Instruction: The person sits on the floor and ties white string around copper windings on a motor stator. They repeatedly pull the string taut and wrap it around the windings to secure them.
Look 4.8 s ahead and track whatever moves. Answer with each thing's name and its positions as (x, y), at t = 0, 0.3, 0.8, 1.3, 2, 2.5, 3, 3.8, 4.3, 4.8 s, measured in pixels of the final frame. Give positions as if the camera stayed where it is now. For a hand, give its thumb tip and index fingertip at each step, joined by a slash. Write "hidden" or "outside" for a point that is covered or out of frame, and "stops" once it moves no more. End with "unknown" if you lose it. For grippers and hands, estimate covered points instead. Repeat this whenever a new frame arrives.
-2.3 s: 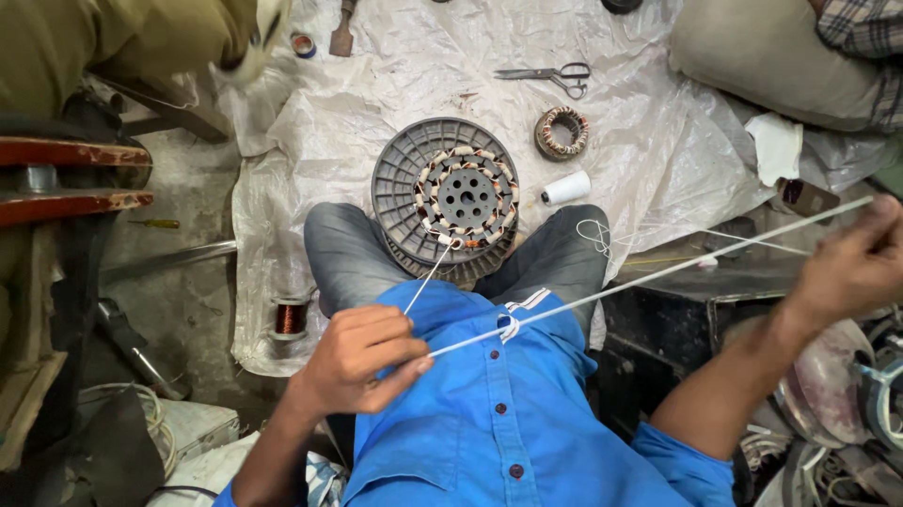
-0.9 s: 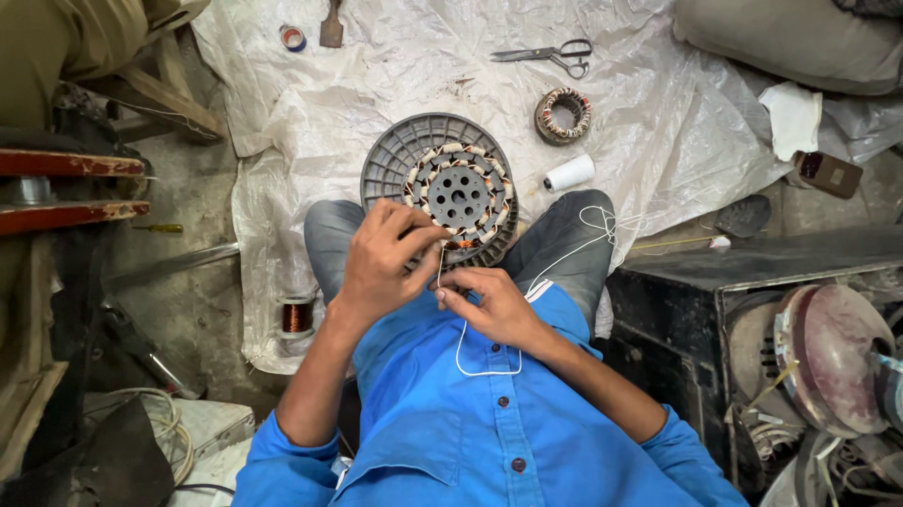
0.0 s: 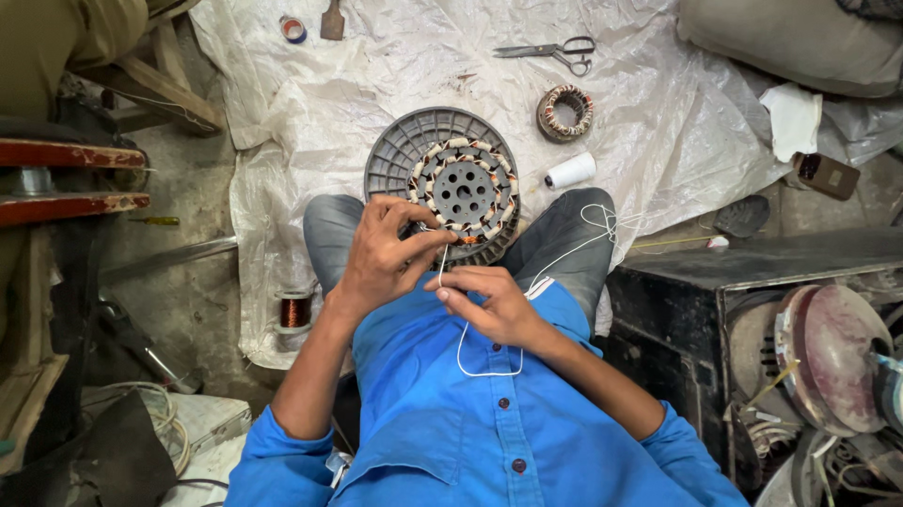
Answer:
white string: (463, 338) (452, 287) (456, 271) (450, 278) (509, 334) (523, 302) (512, 312) (510, 324) (507, 314) (500, 307)
left hand: (437, 249)/(451, 237) (438, 249)/(449, 232) (448, 251)/(448, 236) (444, 253)/(447, 236) (484, 335)/(499, 322) (487, 350)/(509, 324) (484, 316)/(498, 303) (481, 278)/(478, 268) (473, 283)/(464, 283) (443, 267)/(437, 263)
right hand: (442, 294)/(429, 288) (452, 303)/(440, 290) (463, 324)/(464, 330) (444, 349)/(448, 345) (526, 342)/(518, 334) (557, 227)/(566, 215) (563, 197)/(569, 195) (508, 288)/(514, 276) (505, 272)/(508, 266) (484, 259)/(488, 254)

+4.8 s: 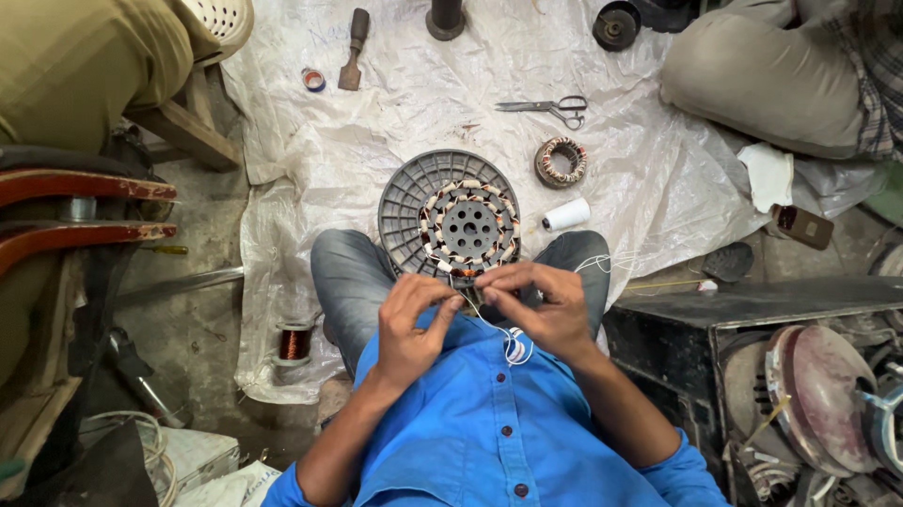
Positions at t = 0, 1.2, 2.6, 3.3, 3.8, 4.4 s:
white string: (508, 335) (502, 329) (505, 336) (505, 333) (557, 295) (545, 300)
left hand: (454, 296)/(449, 292) (445, 282)/(434, 270) (444, 280)/(435, 273) (428, 354)/(421, 352) (434, 367)/(430, 363) (440, 376)/(433, 371)
right hand: (493, 289)/(497, 284) (483, 259)/(486, 258) (467, 252)/(471, 242) (479, 274)/(479, 253) (451, 319)/(445, 304) (425, 329)/(417, 309)

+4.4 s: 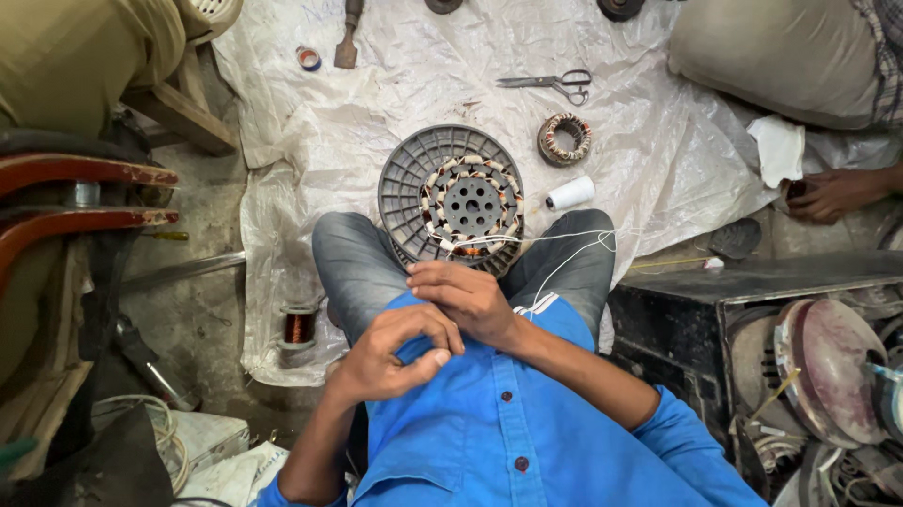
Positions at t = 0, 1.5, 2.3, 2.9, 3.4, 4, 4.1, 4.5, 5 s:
white string: (550, 276) (510, 306) (511, 306) (566, 252) (439, 314) (560, 296) (558, 286) (488, 340) (513, 327)
left hand: (444, 353)/(437, 348) (442, 255)/(431, 264) (442, 257)/(435, 261) (431, 266)/(424, 271) (419, 374)/(409, 374) (486, 340)/(475, 311) (452, 330)/(432, 317) (371, 412)/(376, 394) (500, 339)/(483, 335)
right hand: (428, 307)/(419, 287) (455, 235)/(468, 226) (458, 238)/(466, 226) (456, 265)/(452, 238) (443, 304)/(427, 285) (777, 292)/(721, 282) (863, 225)/(812, 216) (713, 198)/(737, 209) (577, 326)/(566, 315)

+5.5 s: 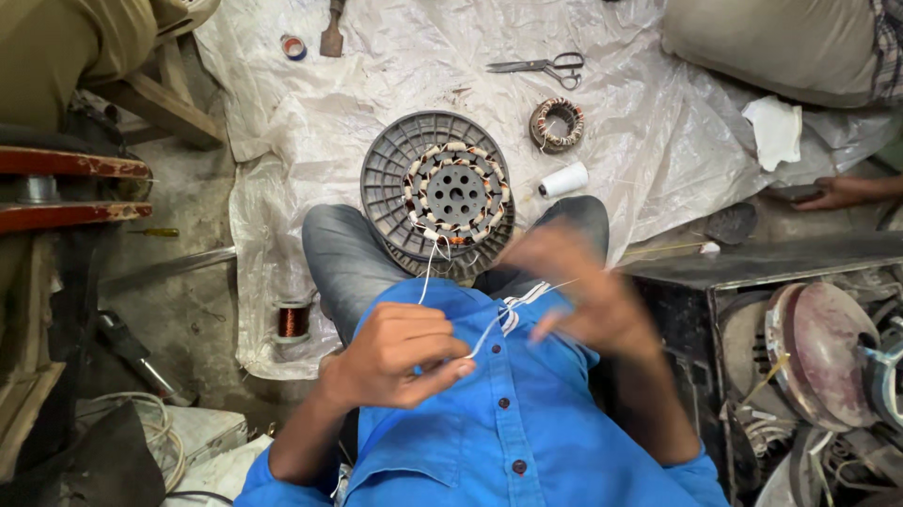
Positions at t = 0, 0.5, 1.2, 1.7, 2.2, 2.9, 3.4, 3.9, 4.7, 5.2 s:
white string: (487, 332) (527, 341) (458, 306) (472, 293) (453, 302) (529, 259) (525, 290) (486, 274) (458, 305) (421, 255)
left hand: (467, 368)/(455, 361) (473, 415)/(467, 399) (426, 299)/(427, 278) (429, 253)/(435, 233) (430, 250)/(437, 233) (472, 322)/(469, 304) (469, 341)/(462, 326) (482, 348)/(480, 320) (464, 335)/(466, 288) (370, 277)/(348, 248)
right hand: (562, 320)/(559, 265) (670, 189)/(683, 183) (436, 315)/(424, 300) (465, 320)/(460, 307) (449, 323)/(451, 324) (573, 264)/(570, 255) (606, 242)/(614, 234) (500, 329)/(503, 314) (482, 302)/(484, 291) (519, 284)/(519, 275)

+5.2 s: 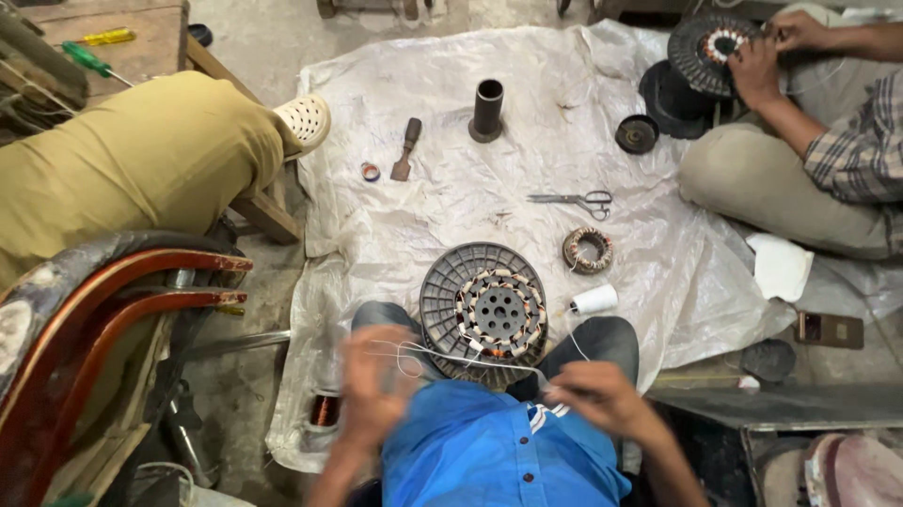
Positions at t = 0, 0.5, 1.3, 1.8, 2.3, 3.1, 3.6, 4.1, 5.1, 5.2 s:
white string: (466, 361) (467, 354) (472, 370) (414, 363) (525, 410) (412, 357) (410, 356) (412, 356) (414, 359) (410, 351)
left hand: (421, 376)/(407, 348) (345, 343)/(356, 337) (419, 378)/(422, 383) (529, 418)/(522, 402) (496, 435)/(494, 431) (506, 393)/(505, 367) (520, 406)/(514, 388) (494, 372)/(498, 377) (503, 384)/(501, 383) (498, 376)/(498, 381)
right hand: (551, 399)/(551, 390) (597, 384)/(596, 380) (603, 376)/(601, 366) (549, 406)/(550, 396) (601, 361)/(596, 344) (562, 374)/(555, 363) (533, 405)/(528, 394) (525, 403)/(524, 389) (535, 391)/(536, 378) (535, 390)/(538, 380)

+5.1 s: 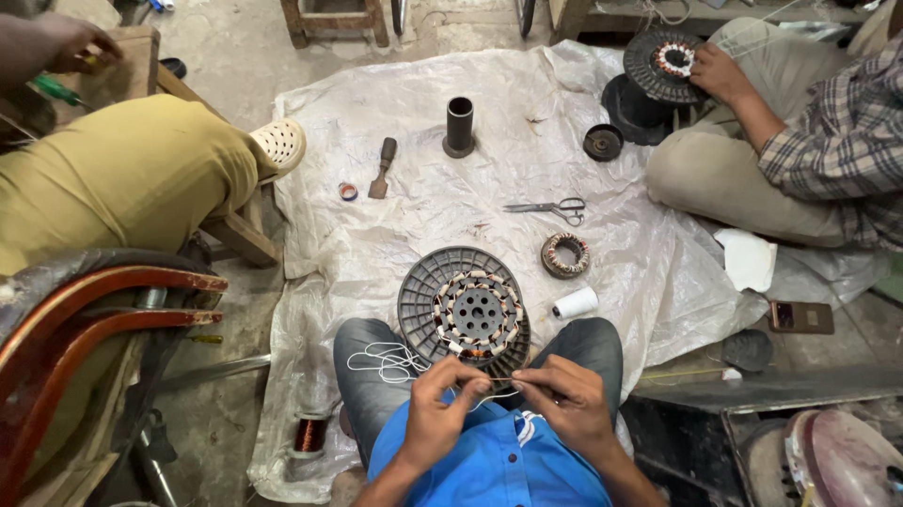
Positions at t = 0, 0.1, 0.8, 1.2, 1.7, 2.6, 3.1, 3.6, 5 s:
white string: (395, 363) (391, 357) (391, 354) (388, 352) (386, 355) (396, 358) (442, 394) (502, 358) (544, 342)
left hand: (485, 383)/(483, 382) (480, 376)/(481, 382) (457, 366)/(453, 358) (461, 366)/(458, 357) (464, 366)/(460, 355) (483, 389)/(484, 375) (493, 498)/(509, 480) (441, 374)/(465, 383) (444, 373)/(456, 381)
right hand: (517, 387)/(517, 373) (516, 385)/(519, 375) (515, 339)/(516, 335) (506, 333)/(508, 329) (500, 332)/(502, 326) (458, 445)/(451, 420) (511, 447)/(498, 416) (692, 326)/(706, 327) (736, 306)/(737, 302)

